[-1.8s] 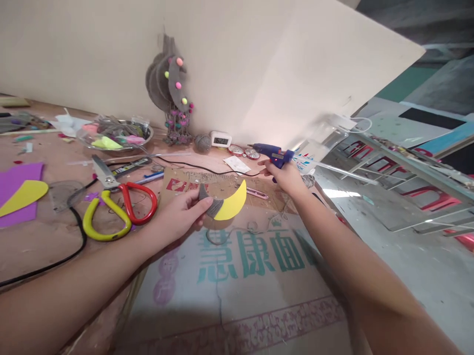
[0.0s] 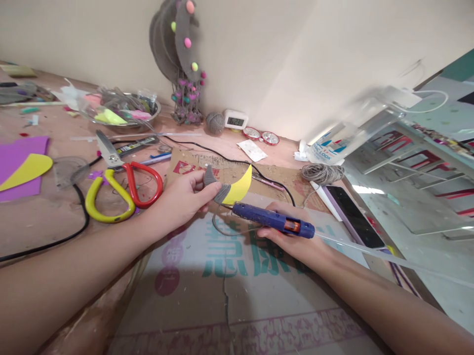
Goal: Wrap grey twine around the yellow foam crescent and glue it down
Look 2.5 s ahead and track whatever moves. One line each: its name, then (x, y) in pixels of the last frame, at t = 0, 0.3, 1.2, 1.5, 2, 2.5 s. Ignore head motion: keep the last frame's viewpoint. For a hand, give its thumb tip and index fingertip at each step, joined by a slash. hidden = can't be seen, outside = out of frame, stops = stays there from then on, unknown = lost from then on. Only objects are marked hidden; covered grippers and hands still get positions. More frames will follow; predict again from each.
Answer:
blue hot glue gun: (270, 219) (270, 219) (273, 217) (275, 215) (277, 211) (278, 209)
right hand: (255, 230)/(268, 228) (254, 232)/(269, 228) (255, 227)/(269, 226) (256, 224)/(270, 224) (259, 220)/(275, 223) (261, 218)/(274, 221)

